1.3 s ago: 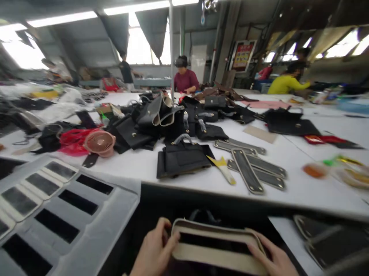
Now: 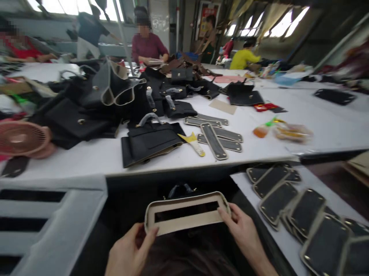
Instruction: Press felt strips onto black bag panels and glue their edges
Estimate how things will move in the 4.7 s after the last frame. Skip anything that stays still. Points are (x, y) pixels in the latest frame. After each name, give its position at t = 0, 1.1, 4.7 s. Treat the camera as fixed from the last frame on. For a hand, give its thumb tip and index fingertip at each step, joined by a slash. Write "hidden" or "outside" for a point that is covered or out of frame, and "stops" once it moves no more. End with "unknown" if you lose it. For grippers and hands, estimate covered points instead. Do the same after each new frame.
black handbag with beige-rimmed open base: (187, 216) (191, 209) hidden

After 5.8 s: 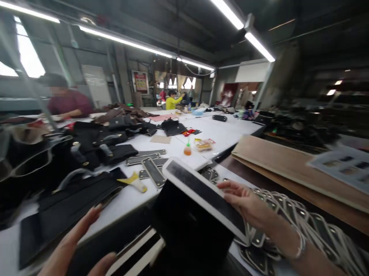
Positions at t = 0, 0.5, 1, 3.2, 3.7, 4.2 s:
black handbag with beige-rimmed open base: (138, 257) (138, 257) (138, 257) outside outside hidden
white-edged bag panel with black felt strip: (205, 198) outside (117, 229) outside (112, 275) (116, 271)
right hand: (224, 196)/(218, 188) (142, 266)/(131, 261) (139, 250)/(135, 216) (134, 268)/(116, 254) outside/(119, 255) (129, 272)/(112, 262)

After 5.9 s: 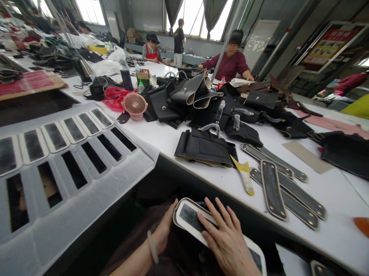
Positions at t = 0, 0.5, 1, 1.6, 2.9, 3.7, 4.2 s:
black handbag with beige-rimmed open base: (196, 245) (198, 250) (198, 249) (201, 251) (195, 250) (193, 249) (191, 252)
left hand: (176, 201)/(188, 206) (178, 201)/(189, 208) (172, 209)/(175, 204) (177, 228)/(180, 233) (178, 197)/(186, 200) (173, 203)/(183, 203) (177, 201)/(188, 206)
right hand: (207, 229)/(197, 213) (205, 224)/(198, 209) (207, 223)/(199, 209) (206, 223)/(199, 209) (205, 222)/(198, 212) (203, 236)/(184, 221) (205, 243)/(183, 225)

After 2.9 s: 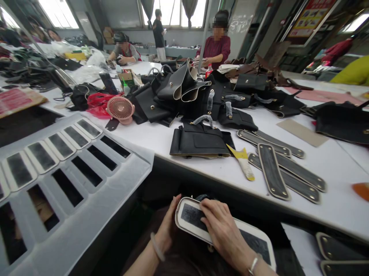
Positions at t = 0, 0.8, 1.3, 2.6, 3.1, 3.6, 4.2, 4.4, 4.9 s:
left hand: (178, 197)/(188, 198) (174, 203)/(185, 201) (177, 201)/(190, 204) (178, 208)/(175, 219) (178, 207)/(176, 220) (179, 206)/(180, 204) (177, 200)/(189, 202) (179, 199)/(192, 203) (177, 204)/(187, 208)
right hand: (207, 218)/(199, 209) (208, 232)/(187, 220) (211, 239)/(186, 225) (211, 235)/(189, 222) (209, 234)/(189, 221) (209, 235)/(189, 222) (210, 236)/(189, 223) (210, 237)/(189, 223) (204, 238)/(191, 230)

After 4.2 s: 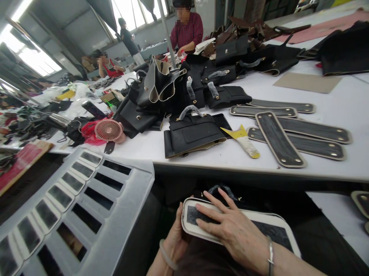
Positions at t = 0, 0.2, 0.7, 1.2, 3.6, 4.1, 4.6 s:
black handbag with beige-rimmed open base: (210, 247) (211, 247) (209, 248) (215, 205) (214, 205) (228, 243) (228, 228)
white-edged bag panel with black felt strip: (239, 229) (239, 229) (240, 231) (239, 228) (235, 231) (226, 225) (234, 222)
left hand: (182, 203)/(196, 201) (182, 203)/(197, 202) (181, 208)/(194, 208) (183, 209)/(193, 203) (187, 214)/(189, 195) (193, 210)/(194, 190) outside/(298, 251)
right hand: (220, 233)/(195, 225) (220, 234)/(194, 225) (212, 238)/(198, 232) (199, 235)/(185, 229) unknown

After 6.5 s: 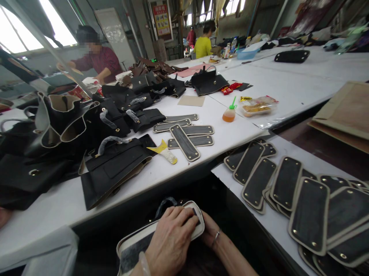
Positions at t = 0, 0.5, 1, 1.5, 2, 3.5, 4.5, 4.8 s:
black handbag with beige-rimmed open base: (157, 219) (154, 222) (153, 221) (150, 222) (149, 220) (152, 223) stops
white-edged bag panel with black felt strip: (160, 238) (156, 244) (156, 245) (154, 246) (153, 243) (155, 246) (157, 244) (159, 243)
left hand: (193, 229)/(202, 224) (196, 238)/(199, 221) (193, 234)/(197, 219) (191, 234)/(194, 219) (161, 233)/(167, 224) (195, 241)/(192, 218) (195, 248)/(189, 219) (196, 246)/(189, 217)

